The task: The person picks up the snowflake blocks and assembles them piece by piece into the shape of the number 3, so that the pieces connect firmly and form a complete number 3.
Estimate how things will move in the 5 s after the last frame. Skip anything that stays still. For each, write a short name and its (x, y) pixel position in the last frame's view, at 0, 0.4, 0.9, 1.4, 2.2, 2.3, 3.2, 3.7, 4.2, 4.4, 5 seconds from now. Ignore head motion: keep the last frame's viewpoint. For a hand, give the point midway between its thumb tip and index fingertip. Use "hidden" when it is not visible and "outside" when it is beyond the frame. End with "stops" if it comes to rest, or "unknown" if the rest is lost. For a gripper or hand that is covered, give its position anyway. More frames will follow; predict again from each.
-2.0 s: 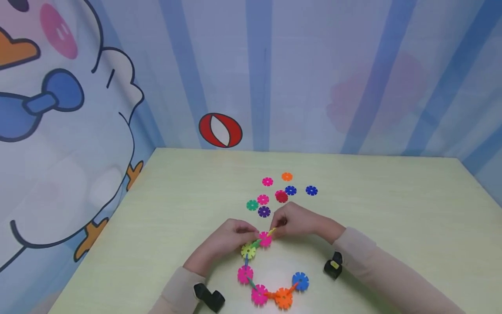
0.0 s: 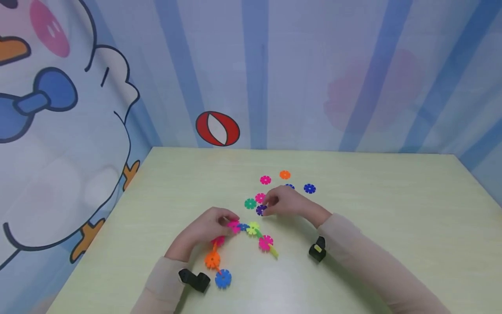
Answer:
purple snowflake block: (261, 210) (261, 209) (264, 209) (268, 212) (274, 222) (274, 225) (269, 235) (269, 240) (265, 235) stops
left hand: (239, 221) (240, 216) (242, 215) (239, 208) (241, 222) (244, 226) (253, 239) stops
right hand: (262, 207) (260, 207) (263, 207) (266, 209) (273, 216) (273, 219) (269, 230) (270, 235) (265, 228) (263, 229) (262, 230)

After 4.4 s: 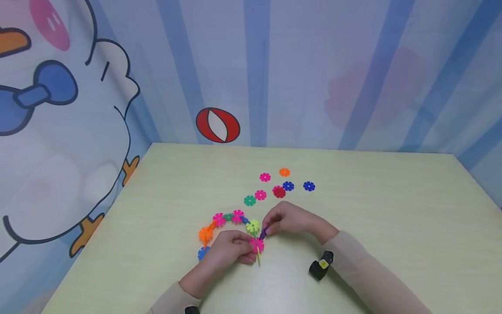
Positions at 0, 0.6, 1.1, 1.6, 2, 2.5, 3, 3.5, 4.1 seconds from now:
right hand: (263, 226) (261, 227) (260, 228) (261, 230) (263, 221) (273, 187) stops

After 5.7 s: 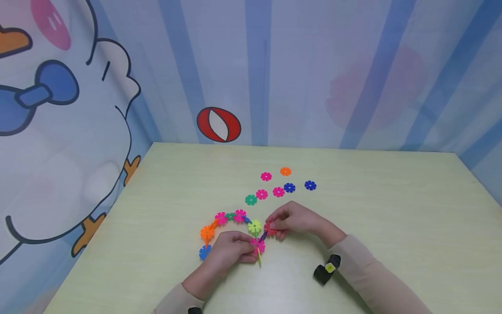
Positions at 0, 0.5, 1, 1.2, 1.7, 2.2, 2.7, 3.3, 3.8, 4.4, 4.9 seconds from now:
dark blue snowflake block: (311, 185) (311, 185) (311, 185) (311, 185) (311, 185) (311, 185) (311, 185) (309, 184) (311, 188) (291, 214) (280, 224)
right hand: (267, 221) (268, 221) (267, 223) (267, 223) (269, 208) (282, 183) (301, 175) (303, 182) (306, 184) (288, 208) (279, 220)

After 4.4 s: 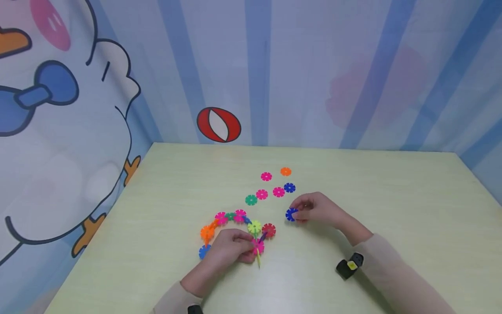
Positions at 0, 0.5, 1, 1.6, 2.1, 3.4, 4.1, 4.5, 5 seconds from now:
dark blue snowflake block: (291, 215) (280, 225) (279, 226) (279, 229) (278, 231) stops
left hand: (255, 235) (253, 232) (260, 231) (262, 235) (263, 235) (261, 237) (258, 243) (257, 238) (266, 222)
right hand: (288, 208) (280, 221) (279, 223) (279, 227) (277, 228) (278, 226) (288, 181) (286, 185) (293, 190)

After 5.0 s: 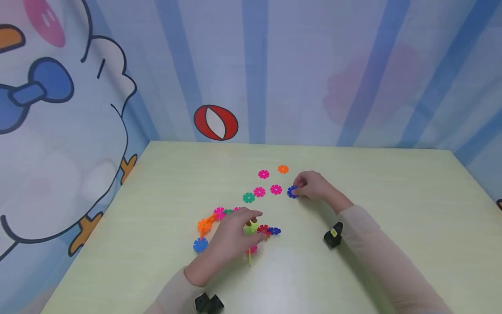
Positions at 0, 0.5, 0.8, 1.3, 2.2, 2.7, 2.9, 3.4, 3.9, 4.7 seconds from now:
multicolored snowflake block chain: (238, 210) (238, 210) (238, 210) (238, 212) (233, 210) (233, 209) (232, 211) (223, 213) stops
red snowflake block: (264, 230) (264, 230) (264, 228) (263, 228) hidden hidden hidden (255, 227) (254, 228) (252, 230)
dark blue snowflake block: (275, 230) (275, 230) (274, 231) (274, 231) (270, 228) (269, 228) (269, 227) (262, 228) stops
dark blue snowflake block: (293, 192) (293, 210) (289, 227) (285, 231) (277, 230) (276, 230) (276, 229) (271, 230) stops
left hand: (263, 219) (270, 221) (271, 224) (271, 226) (267, 222) (268, 222) (267, 223) (264, 224) (260, 216) (265, 212)
right hand: (290, 187) (290, 203) (287, 217) (283, 222) (277, 221) (277, 221) (276, 220) (275, 211) (274, 181) (277, 188)

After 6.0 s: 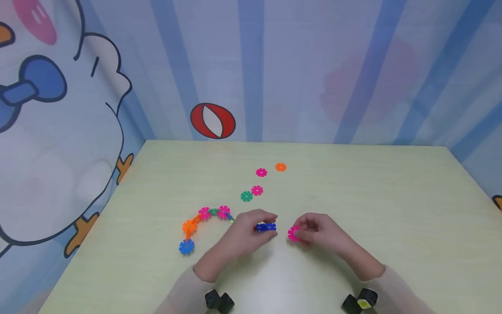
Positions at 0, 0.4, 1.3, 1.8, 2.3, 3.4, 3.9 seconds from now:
multicolored snowflake block chain: (224, 212) (224, 212) (226, 210) (232, 208) (240, 206) (246, 203) (247, 204)
dark blue snowflake block: (261, 227) (261, 227) (259, 225) (261, 231) (263, 235) stops
dark blue snowflake block: (270, 227) (270, 227) (269, 225) (271, 234) (272, 239) (273, 243) (273, 244)
left hand: (275, 220) (273, 247) (238, 239) (235, 239) (235, 238) (234, 236) (238, 233)

